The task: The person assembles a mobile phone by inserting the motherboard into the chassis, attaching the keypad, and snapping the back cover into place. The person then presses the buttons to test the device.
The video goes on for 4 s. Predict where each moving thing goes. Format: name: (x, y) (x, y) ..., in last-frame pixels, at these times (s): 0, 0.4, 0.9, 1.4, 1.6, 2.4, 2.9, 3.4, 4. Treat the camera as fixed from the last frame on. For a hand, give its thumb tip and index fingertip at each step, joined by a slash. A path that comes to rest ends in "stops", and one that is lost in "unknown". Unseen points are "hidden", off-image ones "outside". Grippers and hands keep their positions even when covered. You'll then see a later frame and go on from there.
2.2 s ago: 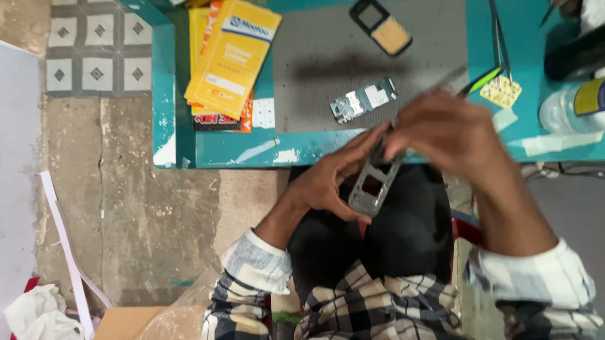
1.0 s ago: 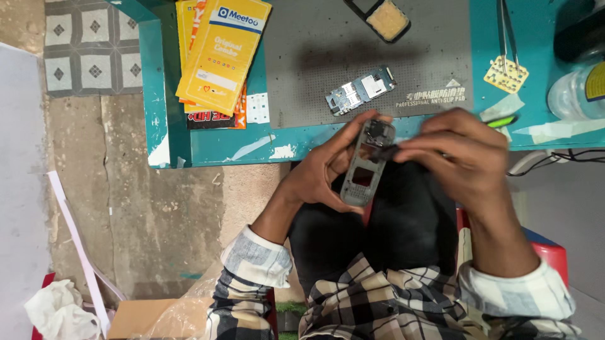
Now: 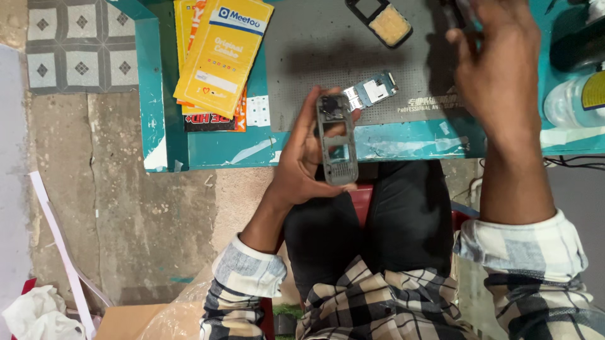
grey phone chassis frame: (337, 139) (307, 118) (313, 113) (319, 116) (319, 120) (315, 121) (341, 94) (331, 100) (314, 86)
teal phone motherboard with screen: (366, 93) (358, 98) (385, 96) (362, 106) (334, 113) (325, 116) (365, 75) (375, 76) (398, 72)
green and black toothbrush: (463, 14) (477, 49) stops
left hand: (352, 191)/(317, 86) (342, 158)/(268, 79) (347, 154)/(278, 76) (353, 158)/(290, 78) (349, 156)/(290, 82) (327, 143)/(288, 80) (353, 115)/(317, 47) (337, 122)/(304, 57) (307, 110)/(288, 74)
right hand: (460, 36)/(459, 4) (381, 113)/(379, 72) (408, 101)/(415, 94) (381, 120)/(397, 113) (353, 134)/(362, 120) (342, 152)/(347, 127) (403, 100)/(390, 92) (401, 103)/(395, 94) (421, 105)/(418, 95)

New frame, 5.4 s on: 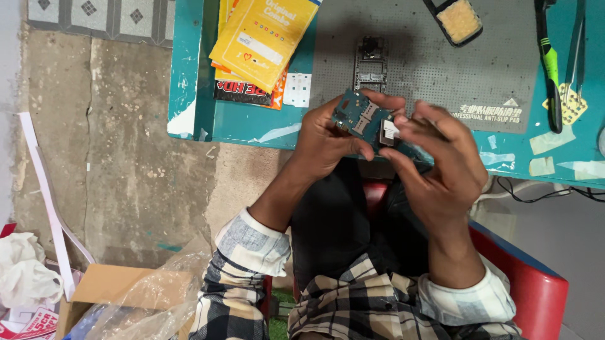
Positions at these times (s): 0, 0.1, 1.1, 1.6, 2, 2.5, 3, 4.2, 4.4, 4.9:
teal phone motherboard with screen: (373, 123) (373, 123) (380, 117) (379, 121) (378, 122) (379, 125) (387, 118) (399, 114) (395, 111) (359, 82)
left hand: (374, 156)/(380, 101) (375, 155)/(381, 98) (380, 150)/(393, 101) (381, 154)/(396, 97) (379, 157)/(395, 99) (381, 158)/(399, 108) (383, 144)/(395, 103) (380, 132)/(391, 104) (382, 130)/(392, 99) (351, 94)/(356, 79)
right hand: (383, 150)/(402, 134) (380, 149)/(400, 130) (398, 159)/(407, 145) (385, 157)/(389, 152) (381, 179)/(402, 140) (383, 172)/(387, 143) (395, 143)/(406, 117) (412, 130)/(418, 105) (408, 129)/(413, 107) (374, 100)/(385, 80)

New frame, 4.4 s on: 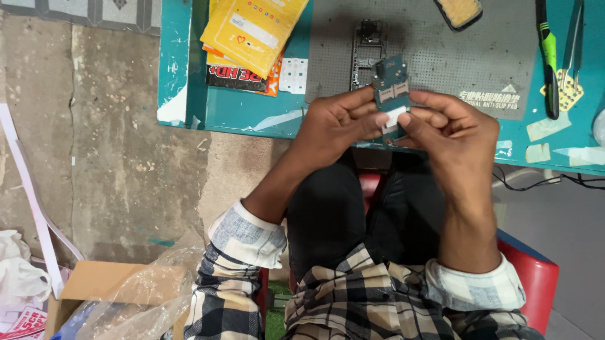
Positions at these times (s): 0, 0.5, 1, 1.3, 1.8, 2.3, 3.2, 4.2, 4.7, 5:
grey phone chassis frame: (367, 58) (367, 58) (374, 44) (382, 36) (392, 68) (376, 81) (388, 97) (386, 93) (375, 74) (369, 55)
teal phone motherboard with screen: (393, 97) (356, 68) (470, 67) (448, 73) (412, 79) (393, 87) (391, 100) (386, 97) (375, 77) (371, 57)
black phone front cover with keypad: (457, 8) (457, 8) (457, 8) (457, 8) (457, 8) (457, 8) (457, 8) (457, 8) outside outside
left hand: (380, 117)/(390, 86) (349, 80)/(353, 65) (388, 66)/(354, 50) (380, 60)/(356, 56) (363, 76)/(382, 47) (380, 109)/(385, 54) (378, 103)/(393, 69) (384, 106)/(388, 64) (367, 84)/(370, 46) (369, 71)/(349, 30)
right hand: (406, 116)/(411, 93) (372, 87)/(383, 66) (463, 90)/(469, 84) (442, 97)/(447, 91) (403, 88)/(416, 83) (395, 105)/(402, 103) (392, 127)/(394, 110) (492, 75)/(500, 66) (451, 36)/outside (455, 23)/outside

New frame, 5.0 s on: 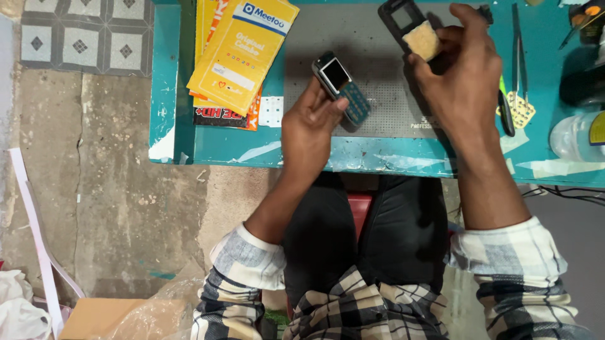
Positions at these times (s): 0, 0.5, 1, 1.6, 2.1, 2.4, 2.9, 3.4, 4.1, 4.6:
grey phone chassis frame: (340, 91) (329, 94) stops
teal phone motherboard with screen: (343, 92) (330, 96) stops
black phone front cover with keypad: (411, 30) (405, 114) (368, 138) (378, 131) (379, 136) (379, 135) (377, 132) (377, 136) (378, 139) (384, 140)
green and black toothbrush: (501, 80) (501, 80) (501, 80) (442, 131) (444, 121) (463, 91) (463, 96) (469, 116) (456, 106) (449, 93)
left hand: (343, 104)/(323, 69) (342, 127)/(337, 93) (360, 140)/(375, 123) (379, 138)/(384, 109) (381, 144)/(381, 101) (381, 144)/(381, 102) (376, 140)/(373, 100) (376, 144)/(371, 103) (378, 147)/(384, 108) (383, 146)/(387, 107)
right hand: (416, 58)/(454, 11) (398, 152)/(459, 114) (452, 95)/(477, 73) (458, 136)/(444, 121) (404, 122)/(413, 119) (416, 111)/(428, 112) (406, 105)/(416, 107) (427, 123)/(433, 127) (423, 110)/(428, 114) (419, 88)/(424, 87)

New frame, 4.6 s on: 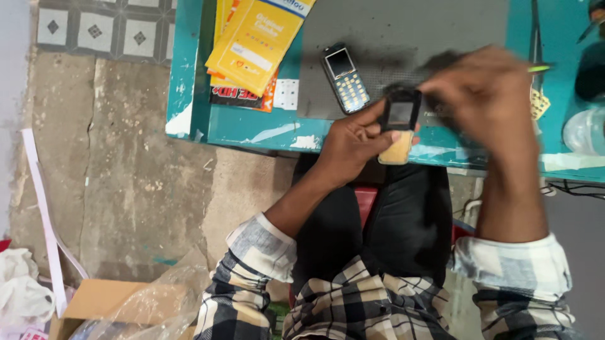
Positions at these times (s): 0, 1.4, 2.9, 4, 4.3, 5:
black phone front cover with keypad: (399, 127) (388, 117) (386, 112) (387, 106) (385, 108) (382, 105)
green and black toothbrush: (468, 81) (453, 120) (450, 134) (479, 100) (467, 107) (492, 120)
left hand: (396, 136)/(402, 97) (383, 126)/(384, 90) (382, 118)/(380, 82) (378, 110)/(380, 84) (376, 111)/(381, 83) (365, 117)/(369, 96)
right hand: (436, 78)/(441, 77) (412, 132)/(424, 132) (426, 131)/(426, 138) (426, 116)/(427, 124) (417, 118)/(424, 119) (438, 131)/(443, 134)

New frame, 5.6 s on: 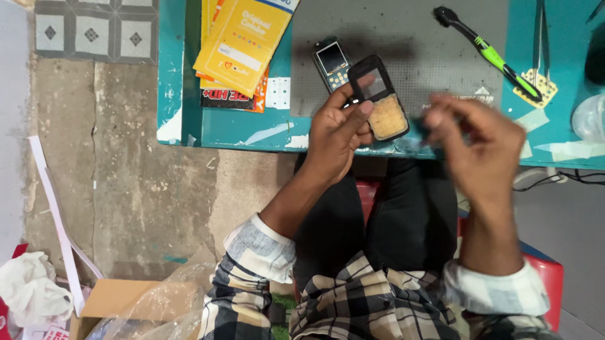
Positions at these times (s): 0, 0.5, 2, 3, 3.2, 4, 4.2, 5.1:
black phone front cover with keypad: (378, 98) (386, 111) (394, 132) (377, 67) (352, 65) (343, 71) stops
left hand: (369, 103)/(373, 77) (376, 120)/(382, 93) (402, 168)/(406, 151) (322, 93)/(332, 85) (306, 85)/(310, 71) (318, 89)/(319, 72) (318, 95)/(315, 87) (306, 92)/(300, 66)
right hand: (430, 112)/(433, 99) (415, 133)/(422, 124) (424, 157)/(424, 168) (403, 88)/(403, 81) (379, 75)/(378, 69) (366, 87)/(367, 65) (358, 88)/(355, 63) (334, 93)/(347, 59)

